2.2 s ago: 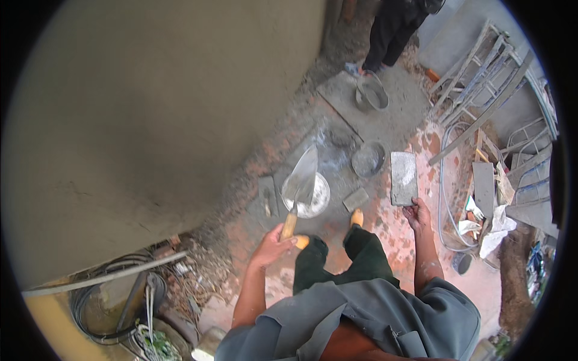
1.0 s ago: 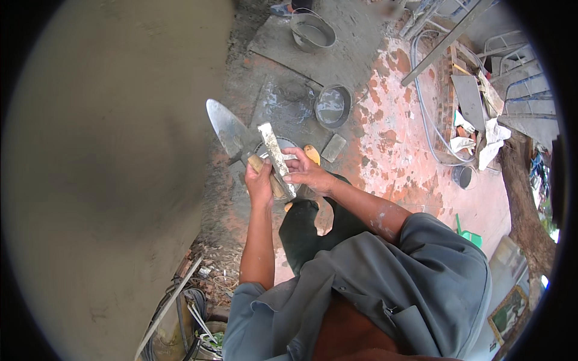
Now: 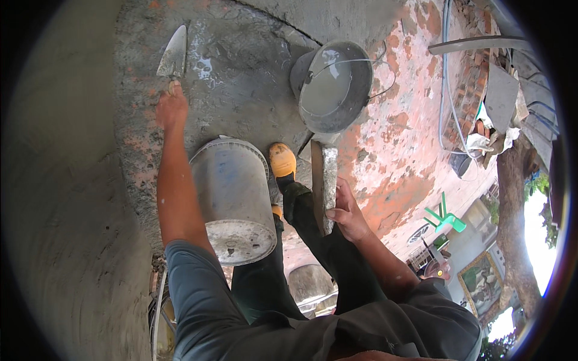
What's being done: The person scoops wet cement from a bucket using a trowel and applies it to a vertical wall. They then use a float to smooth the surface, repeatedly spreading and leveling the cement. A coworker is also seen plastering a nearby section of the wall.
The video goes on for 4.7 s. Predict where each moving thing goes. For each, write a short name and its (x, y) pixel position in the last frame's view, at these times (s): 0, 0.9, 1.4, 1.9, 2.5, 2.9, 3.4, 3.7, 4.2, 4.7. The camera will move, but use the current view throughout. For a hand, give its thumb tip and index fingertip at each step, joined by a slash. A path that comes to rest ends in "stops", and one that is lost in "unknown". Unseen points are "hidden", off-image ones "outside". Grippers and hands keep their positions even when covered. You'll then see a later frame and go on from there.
pointed steel trowel with wooden handle: (173, 67) (226, 346) outside (186, 353) hidden hidden hidden hidden hidden hidden
rectangular white foam float: (324, 187) (270, 206) hidden hidden hidden hidden hidden hidden hidden hidden
left hand: (180, 82)/(171, 94) outside/(258, 353) outside (212, 356)/(201, 352) unknown
right hand: (326, 214)/(327, 176) (347, 256)/(297, 208) unknown

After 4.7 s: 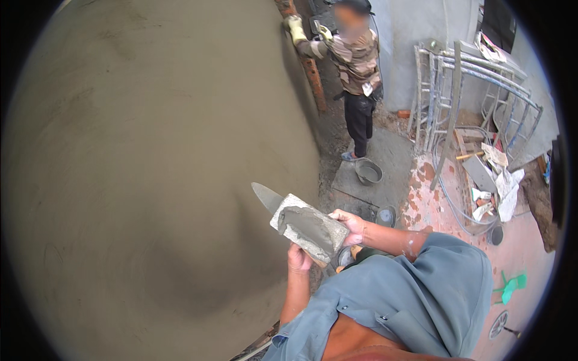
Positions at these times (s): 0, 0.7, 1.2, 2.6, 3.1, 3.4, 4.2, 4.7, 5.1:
pointed steel trowel with wooden handle: (275, 208) (274, 219) (242, 273) (277, 326) (242, 350) (228, 352) (215, 357) stops
rectangular white foam float: (310, 228) (315, 217) (282, 248) (218, 308) (192, 342) (187, 348) (184, 353) (183, 355) (182, 358)
left hand: (300, 241)/(303, 223) (310, 238)/(309, 220) (285, 276)/(278, 253) (229, 338)/(215, 284) outside/(177, 334) outside/(171, 347) outside/(172, 357) stops
right hand: (330, 214)/(311, 221) (334, 202)/(318, 204) (295, 220)/(282, 225) (370, 165)/(372, 166) (390, 180)/(398, 186) (381, 172)/(389, 174) (388, 172)/(404, 163) (386, 170)/(401, 163) (360, 147)/(377, 149)

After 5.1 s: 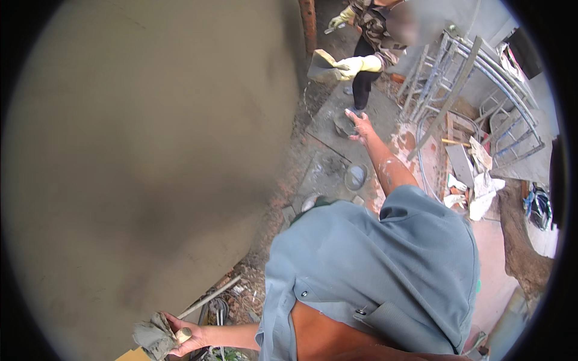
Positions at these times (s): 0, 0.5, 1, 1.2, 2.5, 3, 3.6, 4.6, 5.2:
pointed steel trowel with wooden handle: (182, 336) hidden hidden hidden outside outside outside outside outside
rectangular white foam float: (154, 337) (165, 346) outside outside outside outside outside outside outside
cement-stained yellow sponge: (323, 67) (323, 67) (323, 67) (323, 67) outside hidden hidden hidden hidden
left hand: (167, 350)/(146, 336) outside/(165, 341) outside outside outside outside outside outside outside
right hand: (345, 111)/(362, 114) (313, 56)/(319, 68) outside outside unknown

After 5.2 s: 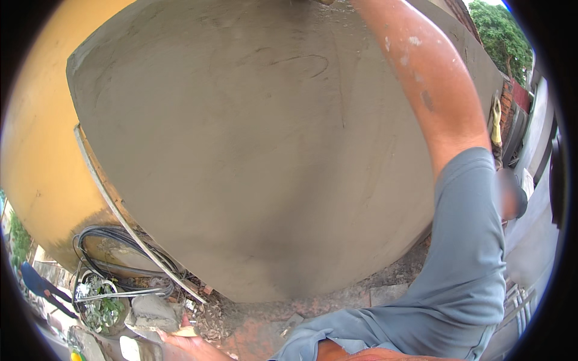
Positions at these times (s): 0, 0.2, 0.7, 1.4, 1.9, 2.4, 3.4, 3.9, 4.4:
pointed steel trowel with wooden handle: (179, 333) (174, 340) (176, 349) outside outside outside (182, 339) (182, 324) (189, 311)
rectangular white foam float: (154, 317) (152, 327) (151, 337) outside (162, 358) (159, 348) (155, 322) (156, 303) (161, 286)
cement-stained yellow sponge: (327, 2) hidden hidden hidden (126, 67) (122, 76) hidden hidden hidden
left hand: (155, 334)/(153, 320) (154, 341)/(152, 329) (159, 351)/(154, 340) outside/(158, 360) outside/(157, 356) outside/(156, 351) (162, 339)/(153, 324) (161, 323)/(152, 305) (164, 305)/(154, 286)
right hand: outside outside outside (80, 51)/(77, 43) (109, 28)/(110, 25) (115, 48)/(122, 44) outside outside outside

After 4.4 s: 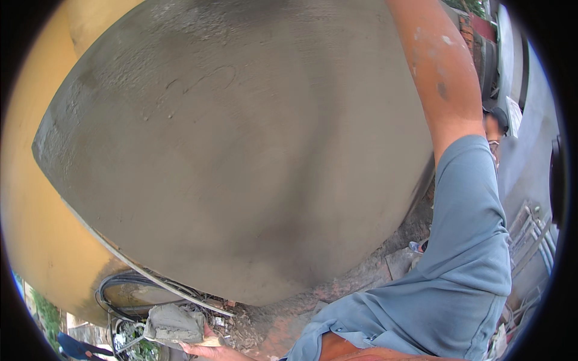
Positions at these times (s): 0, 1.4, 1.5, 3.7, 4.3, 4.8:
pointed steel trowel with wooden handle: (206, 342) hidden hidden hidden (357, 227) (363, 240)
rectangular white foam float: (174, 326) (179, 294) (178, 296) (183, 270) (337, 276) (343, 281)
left hand: (181, 344)/(169, 327) (180, 309)/(177, 287) (180, 310)/(177, 287) (178, 301)/(195, 256) (288, 286)/(327, 278) (313, 283)/(338, 283)

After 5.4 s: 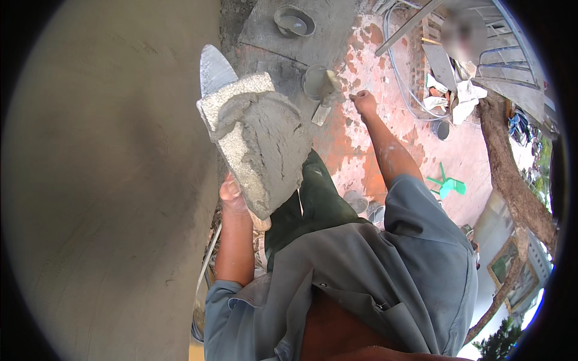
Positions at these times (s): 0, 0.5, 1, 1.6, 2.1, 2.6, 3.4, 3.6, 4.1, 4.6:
pointed steel trowel with wooden handle: (219, 79) (223, 57) (208, 95) outside (312, 21) outside (272, 28) (234, 74) (230, 69) outside
rectangular white foam float: (255, 143) (268, 134) (264, 101) (242, 99) (213, 119) (187, 172) (148, 226) (119, 203) (173, 128) (155, 344)
left hand: (233, 187)/(253, 142) (237, 181)/(261, 132) (237, 156)/(251, 115) (232, 161)/(246, 111) (231, 181)/(225, 130) (223, 232)/(192, 182) (199, 261)/(151, 218) (191, 222)/(123, 188) (225, 148)/(165, 142) (195, 347)/(155, 335)
right hand: (349, 97)/(355, 97) (289, 103)/(274, 103) (234, 77)/(206, 98) unknown

